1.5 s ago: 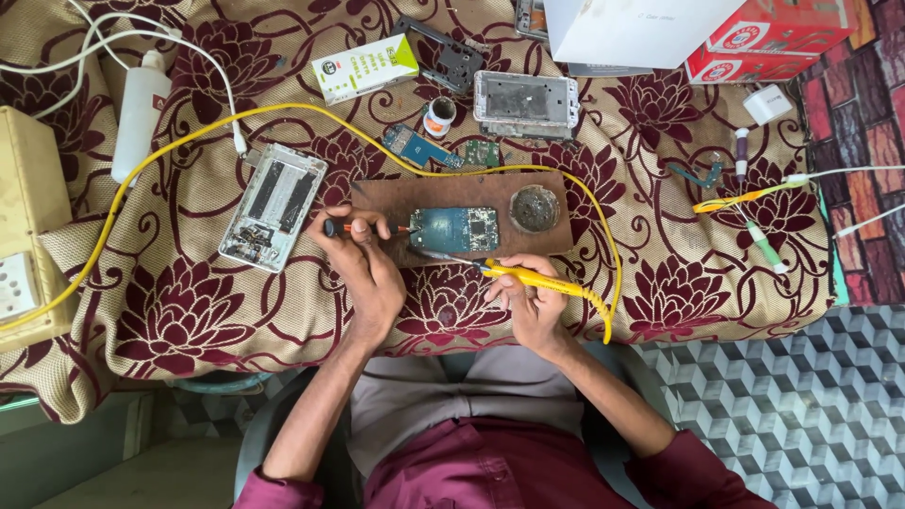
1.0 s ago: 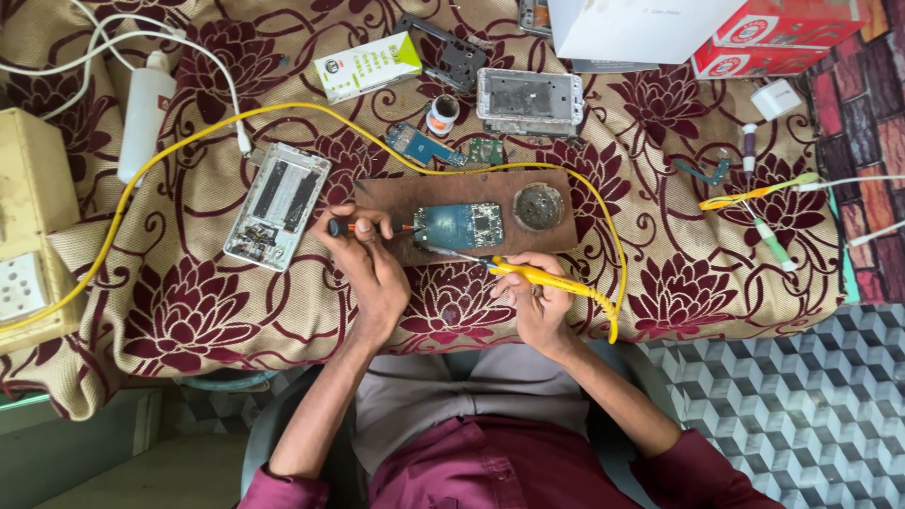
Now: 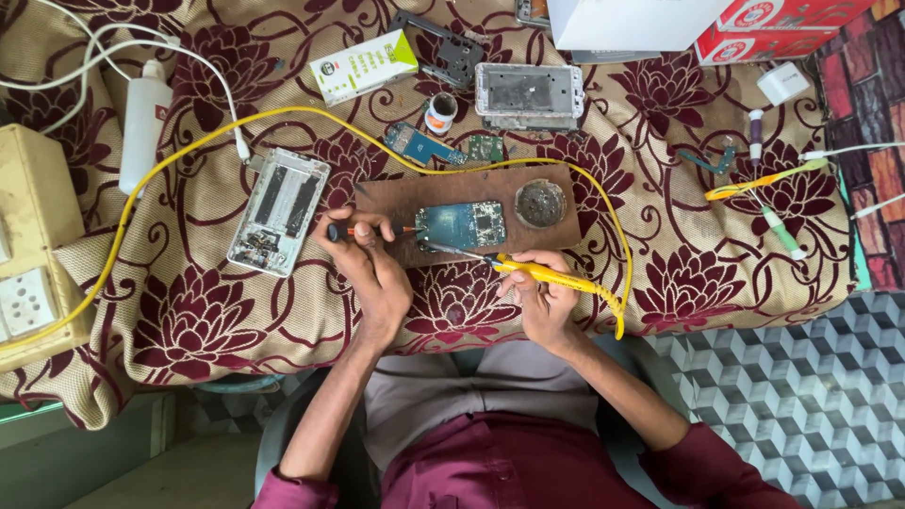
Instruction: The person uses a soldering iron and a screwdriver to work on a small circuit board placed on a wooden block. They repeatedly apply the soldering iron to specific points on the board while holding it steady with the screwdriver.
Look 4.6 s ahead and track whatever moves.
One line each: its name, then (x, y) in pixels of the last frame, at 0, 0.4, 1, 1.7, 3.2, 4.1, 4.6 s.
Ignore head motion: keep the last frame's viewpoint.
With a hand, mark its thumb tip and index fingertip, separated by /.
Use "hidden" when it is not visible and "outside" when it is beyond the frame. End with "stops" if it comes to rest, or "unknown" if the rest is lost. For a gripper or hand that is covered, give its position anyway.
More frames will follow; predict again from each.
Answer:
right hand: (521, 271)/(520, 259) (522, 278)/(523, 261) (524, 279)/(524, 262) (530, 278)/(529, 261) (535, 280)/(535, 269) (542, 284)/(543, 271) (549, 276)/(548, 269)

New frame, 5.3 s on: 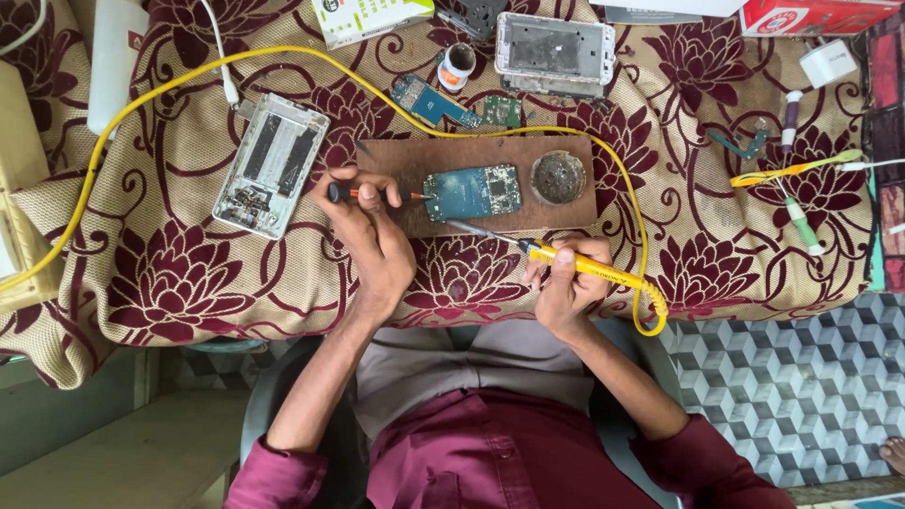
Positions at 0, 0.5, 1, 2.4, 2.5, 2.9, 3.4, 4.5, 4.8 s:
yellow soldering iron: (549, 256) (548, 256) (555, 251) (558, 250) (557, 250) (558, 251) (650, 231) (745, 225) (725, 220)
right hand: (564, 256)/(562, 249) (563, 256)/(562, 249) (570, 247)/(566, 244) (575, 246)/(571, 245) (574, 248)/(569, 247) (572, 247)/(570, 252) (672, 239)/(666, 227) (779, 222)/(762, 226) (739, 226)/(737, 211)

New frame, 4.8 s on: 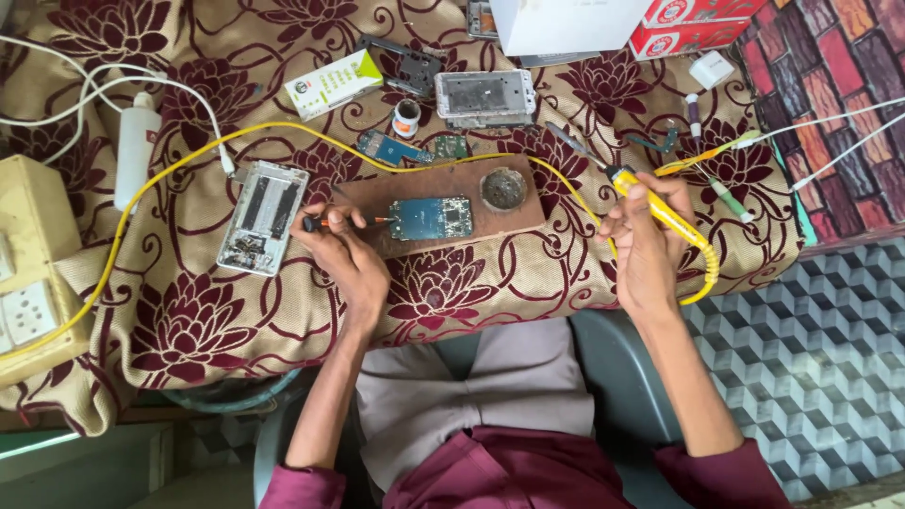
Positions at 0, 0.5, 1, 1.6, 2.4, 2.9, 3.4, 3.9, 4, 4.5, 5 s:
yellow soldering iron: (632, 188) (612, 199) (644, 186) (616, 172) (607, 182) (582, 176) (589, 164) (583, 157) (580, 161) (598, 166) (563, 197)
right hand: (640, 188)/(641, 181) (600, 207)/(626, 197) (652, 182)/(675, 171) (641, 170)/(624, 163) (622, 160)/(617, 186) (586, 159)/(588, 183) (590, 152)/(594, 172) (582, 147)/(588, 166) (581, 150)/(589, 169) (605, 145)/(594, 166) (578, 193)/(554, 187)

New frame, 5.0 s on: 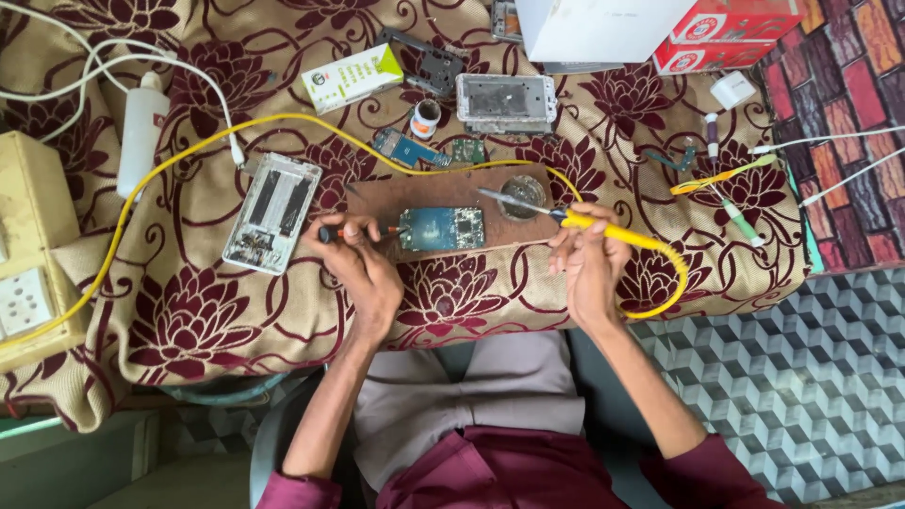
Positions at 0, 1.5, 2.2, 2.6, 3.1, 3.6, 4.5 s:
yellow soldering iron: (583, 222) (564, 232) (556, 229) (556, 231) (562, 230) (558, 224) (547, 175)
left hand: (348, 225)/(347, 223) (331, 244)/(324, 236) (350, 232)/(346, 223) (350, 228)/(347, 220) (348, 230)/(345, 223) (347, 226)/(342, 219) (342, 220)/(336, 211)
right hand: (598, 220)/(574, 211) (567, 239)/(576, 232) (564, 228)/(570, 226) (566, 227)/(569, 227) (573, 225)/(574, 226) (565, 213)/(575, 220) (539, 166)/(550, 175)

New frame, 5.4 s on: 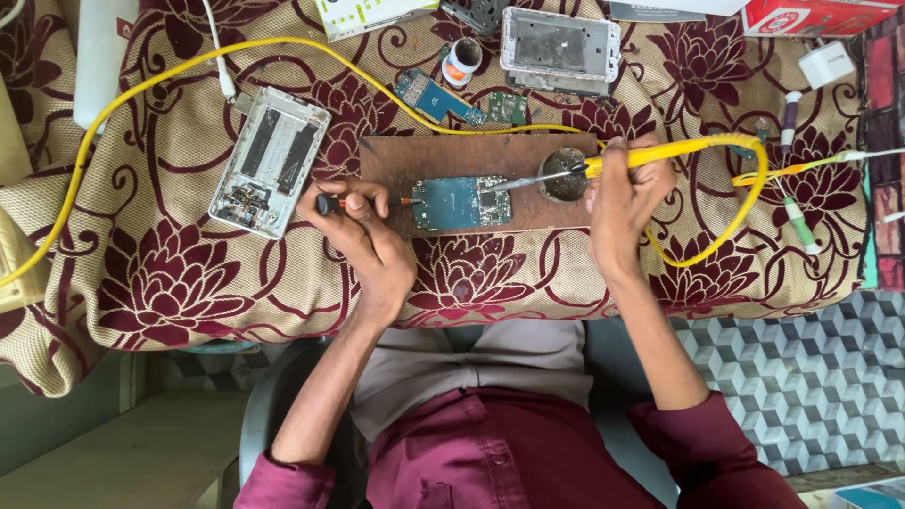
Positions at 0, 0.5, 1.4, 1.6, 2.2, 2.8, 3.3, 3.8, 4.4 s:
yellow soldering iron: (605, 164) (619, 190) (602, 259) (603, 255) (602, 251) (595, 208) (592, 198) (597, 190) (593, 210)
right hand: (610, 147)/(608, 172) (634, 177)/(623, 188) (622, 261)/(627, 254) (621, 257)/(625, 250) (616, 249)/(626, 248) (601, 200)/(618, 201) (595, 179)/(611, 193) (602, 173)/(611, 186) (604, 193)/(609, 205)

